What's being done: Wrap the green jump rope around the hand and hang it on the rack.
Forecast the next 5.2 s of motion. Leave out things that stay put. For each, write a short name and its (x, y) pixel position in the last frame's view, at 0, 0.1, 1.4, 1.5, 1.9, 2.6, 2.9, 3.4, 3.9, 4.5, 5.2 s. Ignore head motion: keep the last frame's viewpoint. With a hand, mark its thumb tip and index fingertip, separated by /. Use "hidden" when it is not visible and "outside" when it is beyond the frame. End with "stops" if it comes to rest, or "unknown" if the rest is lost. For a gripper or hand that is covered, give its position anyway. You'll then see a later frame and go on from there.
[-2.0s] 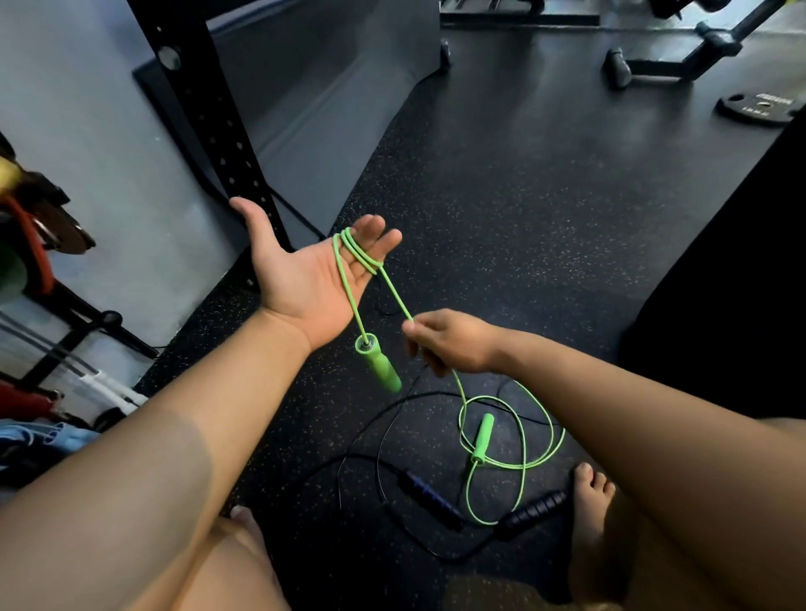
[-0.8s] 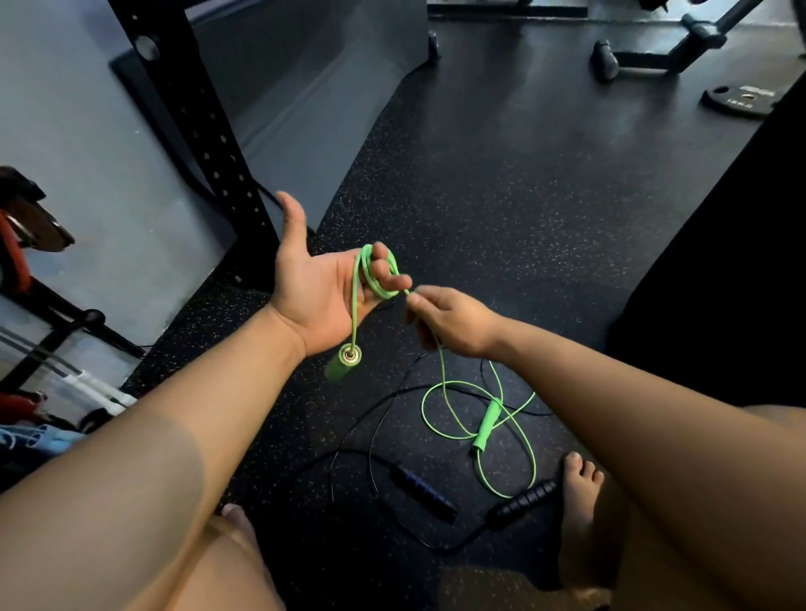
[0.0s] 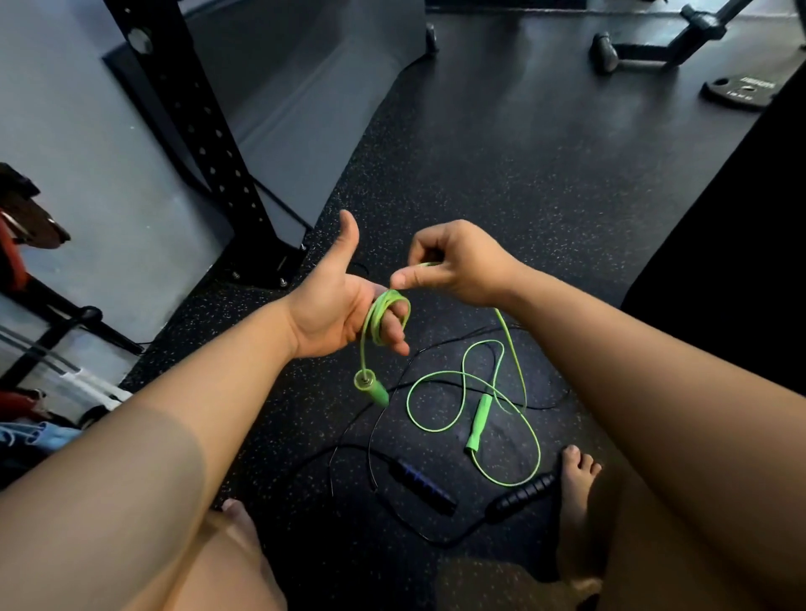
green jump rope: (382, 310) (382, 292) (388, 288) (385, 282) (357, 249) (377, 325) (383, 289) (340, 237) (372, 305) (375, 269) (352, 265)
left hand: (345, 213)/(403, 320) (331, 204)/(396, 305) (333, 199)/(404, 299) (321, 197)/(401, 290) (247, 184)/(370, 217) (370, 221)/(409, 338) (316, 186)/(386, 289) (234, 177)/(353, 204) (368, 221)/(400, 325) (284, 181)/(384, 253) (301, 196)/(373, 245)
right hand: (393, 276)/(423, 278) (399, 268)/(429, 280) (409, 254)/(439, 276) (411, 253)/(437, 284) (393, 315)/(397, 340) (389, 298)/(411, 295) (407, 255)/(425, 284) (396, 334)/(399, 354) (384, 292)/(400, 303) (408, 272)/(429, 316) (378, 310)/(403, 325)

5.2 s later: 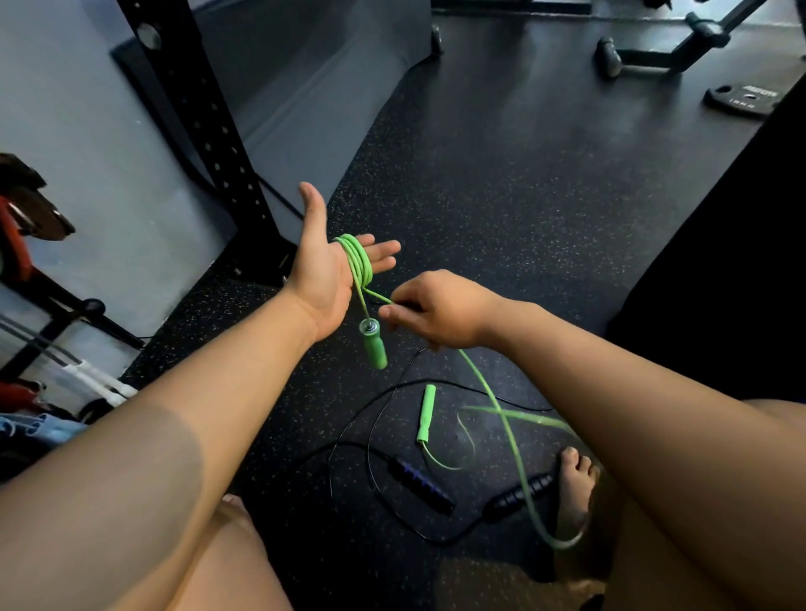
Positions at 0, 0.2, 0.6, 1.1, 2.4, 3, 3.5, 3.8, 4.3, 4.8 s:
green jump rope: (358, 262) (378, 283) (400, 307) (370, 252) (374, 319) (365, 302) (353, 301) stops
left hand: (309, 192)/(378, 243) (358, 207)/(411, 296) (366, 206)/(410, 317) (269, 177)/(388, 216) (389, 220)/(395, 332) (365, 202)/(377, 307) (362, 209)/(371, 308) (366, 215)/(384, 305) (369, 219)/(388, 314) (371, 222)/(366, 286)
right hand: (383, 307)/(407, 322) (389, 292)/(407, 304) (419, 244)/(456, 284) (402, 316)/(398, 330) (403, 312)/(420, 301) (447, 300)/(421, 286) (461, 263)/(430, 249) (476, 250)/(450, 232) (492, 232)/(480, 217) (464, 248)/(467, 239)

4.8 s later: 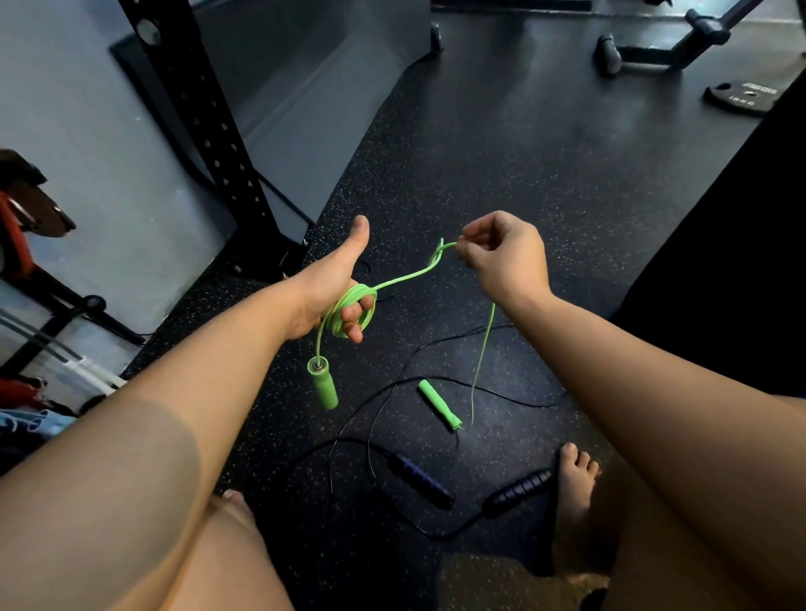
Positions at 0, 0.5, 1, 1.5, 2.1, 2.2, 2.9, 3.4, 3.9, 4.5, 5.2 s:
green jump rope: (350, 302) (350, 301) (348, 302) (371, 295) (366, 253) (371, 262) (385, 292) (349, 242) (377, 315) (374, 255) (377, 276)
left hand: (372, 217)/(367, 282) (373, 218)/(370, 290) (368, 217)/(365, 280) (358, 198)/(385, 298) (291, 181)/(380, 231) (330, 196)/(393, 251) (342, 193)/(397, 300) (267, 176)/(364, 218) (385, 225)/(402, 337) (290, 176)/(401, 233) (387, 202)/(407, 285)
right hand: (464, 244)/(467, 235) (485, 231)/(470, 222) (474, 247)/(476, 244) (404, 297)/(391, 297) (386, 329)/(391, 344) (385, 317)/(391, 334) (408, 265)/(435, 291) (382, 318)/(391, 343) (399, 288)/(428, 292) (392, 312)/(399, 335) (391, 294)/(405, 304)

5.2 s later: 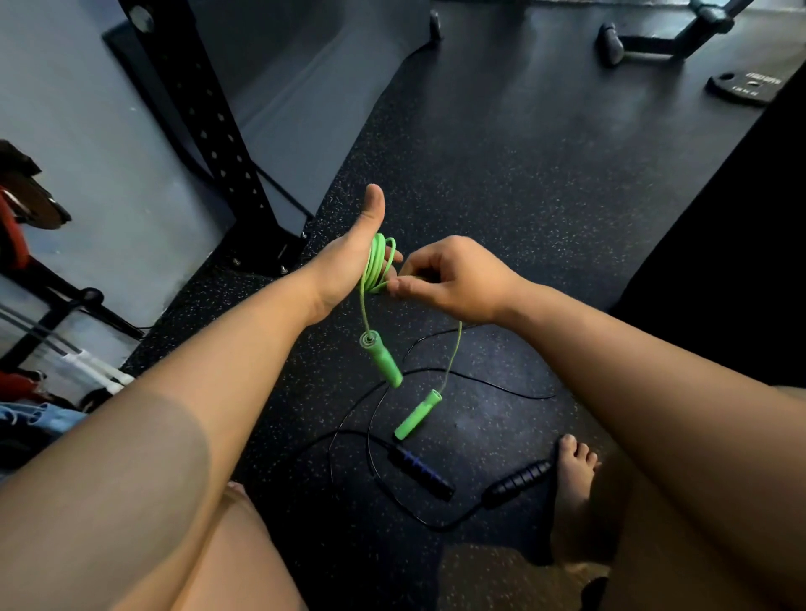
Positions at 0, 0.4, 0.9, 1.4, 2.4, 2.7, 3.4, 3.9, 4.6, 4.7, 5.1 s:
green jump rope: (377, 266) (380, 291) (386, 280) (382, 256) (389, 267) (364, 224) (367, 282) (380, 283) (348, 284) (339, 277) (227, 323)
left hand: (386, 190)/(406, 276) (400, 199)/(407, 300) (382, 186)/(401, 291) (287, 157)/(401, 224) (338, 173)/(398, 275) (236, 143)/(366, 202) (381, 212)/(396, 287) (354, 187)/(389, 293) (342, 194)/(331, 261) (329, 218)/(320, 251) (167, 332)/(174, 305)
right hand: (391, 284)/(405, 294) (396, 267)/(408, 272) (403, 249)/(420, 261) (406, 284)/(410, 313) (414, 250)/(438, 275) (409, 269)/(420, 303) (386, 286)/(394, 295) (399, 265)/(399, 268) (345, 275)/(353, 290) (337, 267)/(343, 282) (213, 313)/(213, 325)

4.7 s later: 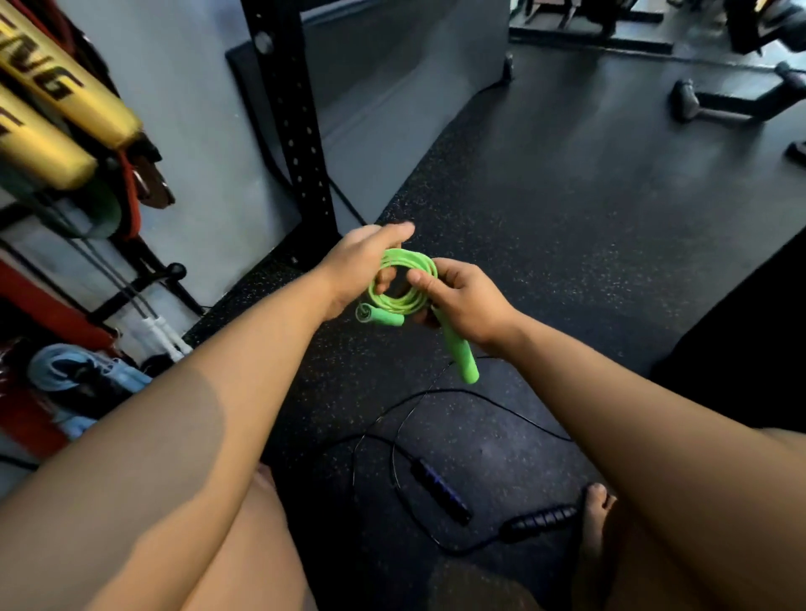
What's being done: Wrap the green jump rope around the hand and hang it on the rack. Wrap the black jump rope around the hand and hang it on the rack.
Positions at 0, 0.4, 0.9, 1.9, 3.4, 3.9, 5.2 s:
green jump rope: (402, 285) (292, 311) (139, 410) (98, 375) stops
black jump rope: (436, 485) (436, 485) (436, 485) (436, 485) (436, 485) (435, 495) (459, 370)
left hand: (412, 229)/(398, 257) (255, 308)/(263, 286) (84, 414)/(85, 395) (51, 376)/(49, 363) (371, 460)/(359, 456) (407, 487)/(395, 489) (430, 333)/(437, 349)
right hand: (409, 274)/(410, 289) (295, 298)/(290, 309) (122, 396)/(118, 392) (89, 356)/(92, 357) (432, 450)/(430, 453) (441, 509)/(447, 478) (515, 307)/(517, 318)

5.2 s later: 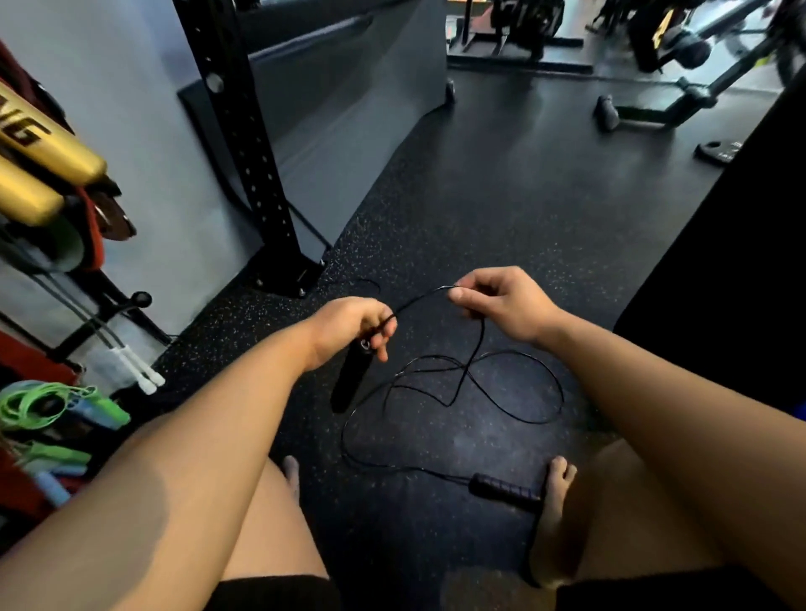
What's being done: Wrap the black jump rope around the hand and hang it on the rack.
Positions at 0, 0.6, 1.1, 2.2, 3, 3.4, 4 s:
black jump rope: (422, 365) (402, 379) (407, 368) (396, 373) (379, 344) (385, 355) (387, 342)
left hand: (381, 324)/(388, 337) (412, 281)/(414, 323) (406, 258)/(432, 298) (413, 263)/(436, 346) (303, 228)/(382, 255) (400, 260)/(451, 327) (319, 224)/(423, 264)
right hand: (451, 295)/(455, 304) (423, 295)/(428, 305) (440, 293)/(441, 308) (418, 309)/(435, 312) (403, 344)/(408, 362) (406, 308)/(413, 316) (424, 309)/(422, 347)

